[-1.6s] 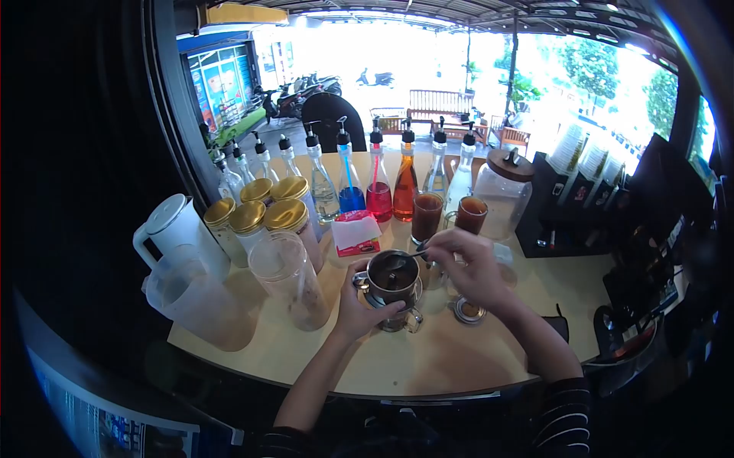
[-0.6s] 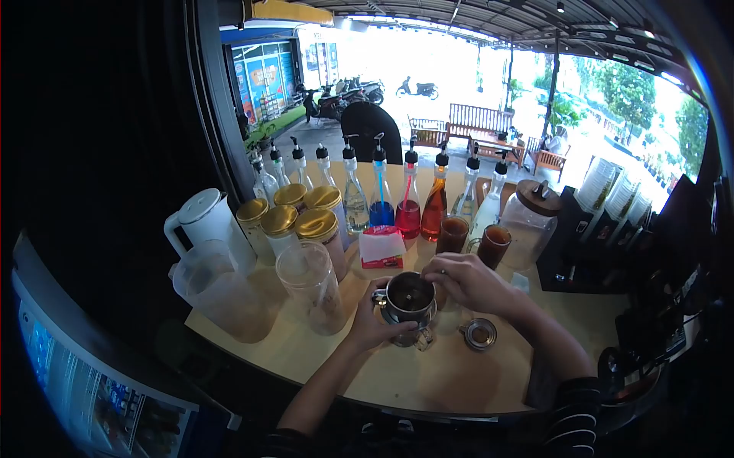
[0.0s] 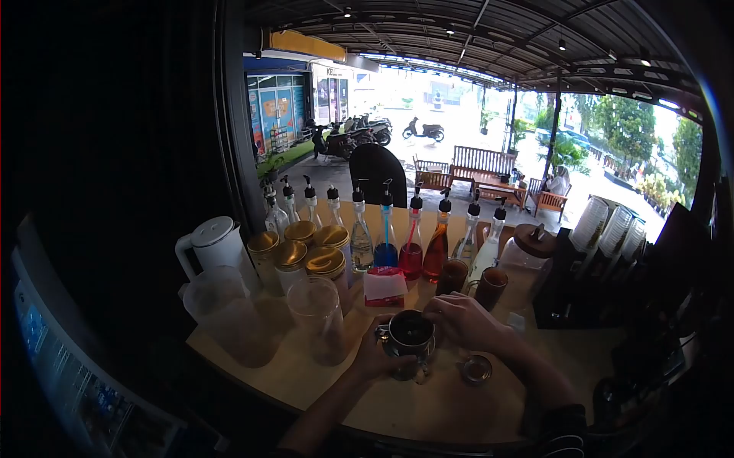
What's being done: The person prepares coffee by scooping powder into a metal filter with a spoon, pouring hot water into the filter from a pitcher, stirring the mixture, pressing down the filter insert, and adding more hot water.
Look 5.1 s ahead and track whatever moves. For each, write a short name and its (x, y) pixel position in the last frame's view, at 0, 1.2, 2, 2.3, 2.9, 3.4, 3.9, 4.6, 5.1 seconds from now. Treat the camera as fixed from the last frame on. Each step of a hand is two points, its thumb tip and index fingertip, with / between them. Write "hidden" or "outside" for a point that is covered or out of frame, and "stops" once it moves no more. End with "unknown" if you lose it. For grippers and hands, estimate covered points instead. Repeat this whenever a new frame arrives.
left hand: (418, 360)/(401, 317) (416, 360)/(401, 319) (412, 358)/(389, 311) (422, 358)/(386, 323) (423, 351)/(392, 297) (429, 347)/(396, 306) (430, 345)/(402, 309) (433, 345)/(402, 308) (421, 340)/(399, 301)
right hand: (429, 317)/(429, 311) (430, 311)/(425, 309) (429, 316)/(422, 308) (424, 321)/(416, 310) (426, 320)/(422, 309) (421, 322)/(419, 315) (418, 325)/(414, 314) (417, 324)/(414, 317) (426, 326)/(425, 318)

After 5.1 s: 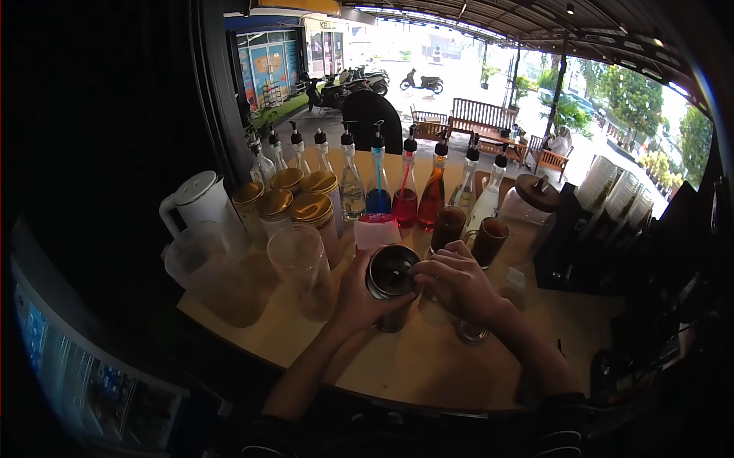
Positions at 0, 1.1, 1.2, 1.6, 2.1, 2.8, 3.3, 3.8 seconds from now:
left hand: (413, 294)/(389, 249) (405, 301)/(394, 242) (406, 298)/(394, 242) (407, 297)/(395, 243) (402, 294)/(394, 241) (405, 285)/(385, 235) (406, 284)/(382, 236) (407, 279)/(376, 234)
right hand: (418, 278)/(417, 268) (427, 287)/(425, 278) (432, 280)/(432, 270) (429, 286)/(427, 279) (436, 274)/(425, 266) (429, 287)/(416, 278) (433, 276)/(422, 267) (422, 276)/(415, 269)

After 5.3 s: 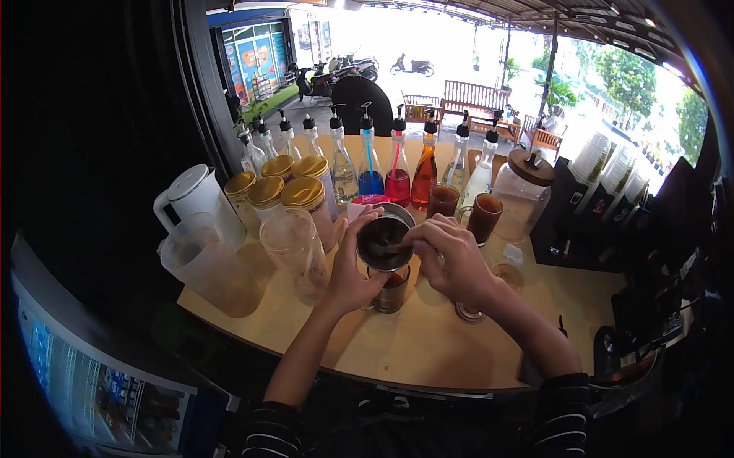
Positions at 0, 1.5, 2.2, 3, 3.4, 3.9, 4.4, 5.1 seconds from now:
metal spoon: (400, 246) (413, 238) (402, 250) (405, 229) (399, 247) (396, 247) (399, 251) (402, 240)
right hand: (421, 245)/(412, 237) (431, 264)/(422, 243) (428, 259)/(417, 240) (434, 249)/(425, 227) (427, 263)/(406, 247) (424, 261)/(409, 242) (425, 262)/(407, 244) (431, 256)/(418, 237)

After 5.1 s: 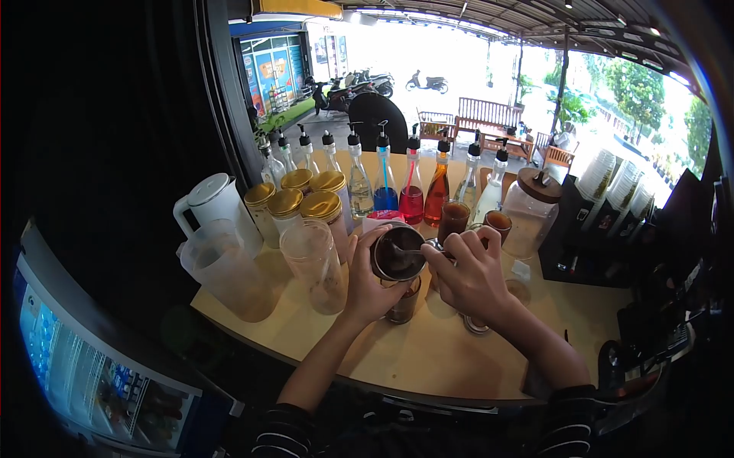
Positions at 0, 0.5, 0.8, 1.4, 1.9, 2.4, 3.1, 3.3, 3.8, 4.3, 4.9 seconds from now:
metal coffee filter cup: (399, 253) (399, 256) (399, 254) (400, 254) (400, 253) (393, 249) (398, 253) (397, 253) (398, 264) (400, 272) (404, 275)
left hand: (413, 275)/(385, 229) (412, 281)/(383, 232) (408, 281)/(386, 228) (402, 283)/(397, 226) (410, 282)/(389, 227) (406, 269)/(376, 228) (415, 276)/(379, 233) (414, 274)/(380, 231) (410, 287)/(385, 236) (412, 294)/(391, 243) (407, 260)/(405, 251)
right hand: (441, 268)/(429, 249) (439, 274)/(426, 259) (438, 271)/(424, 259) (442, 259)/(433, 250) (430, 263)/(425, 254) (431, 269)/(424, 255) (431, 264)/(425, 251) (432, 266)/(425, 254) (433, 258)/(429, 253) (416, 253)/(413, 253) (453, 256)/(451, 238)

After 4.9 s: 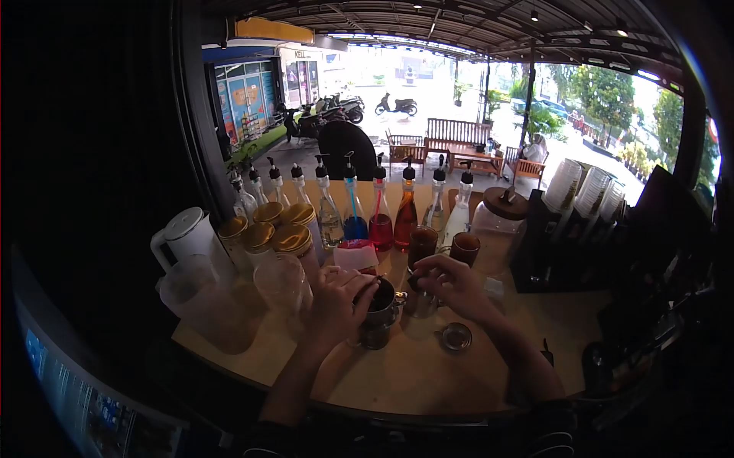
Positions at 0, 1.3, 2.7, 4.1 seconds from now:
metal spoon: (372, 282) (345, 275) (335, 275) (343, 277)
small steel pitcher: (422, 295) (391, 256) (382, 262) (395, 260)
left hand: (375, 290)/(373, 281) (340, 274)/(343, 271) (331, 274)/(335, 270) (342, 278)/(345, 273)
right hand: (420, 283)/(417, 265) (410, 238)/(418, 235) (398, 246)/(412, 241) (407, 244)/(420, 239)

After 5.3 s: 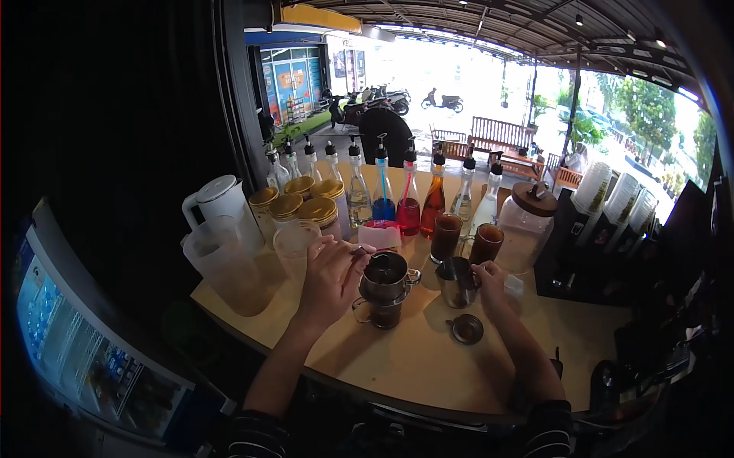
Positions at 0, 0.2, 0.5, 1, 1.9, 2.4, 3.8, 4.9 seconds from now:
metal coffee filter cup: (385, 277) (385, 277) (385, 277) (385, 275) (387, 275) (387, 271) (387, 263) (387, 252)
metal spoon: (367, 255) (374, 256) (386, 265) (406, 264) (397, 273) (402, 259) (393, 259) (429, 315)
small steel pitcher: (456, 282) (449, 282) (441, 284) stops
left hand: (367, 260)/(372, 252) (374, 261)/(377, 254) (387, 267)/(390, 261) (394, 289)/(362, 251) (404, 296)/(377, 263) (401, 291)/(377, 247) (387, 288)/(381, 236) (403, 271)/(377, 232)
right hand: (473, 264)/(477, 271) (469, 269)/(471, 276) (448, 269)/(452, 242) (410, 269)/(411, 259) (402, 280)/(402, 271) (411, 266)/(412, 262) (403, 252)/(399, 251) (429, 323)/(428, 316)

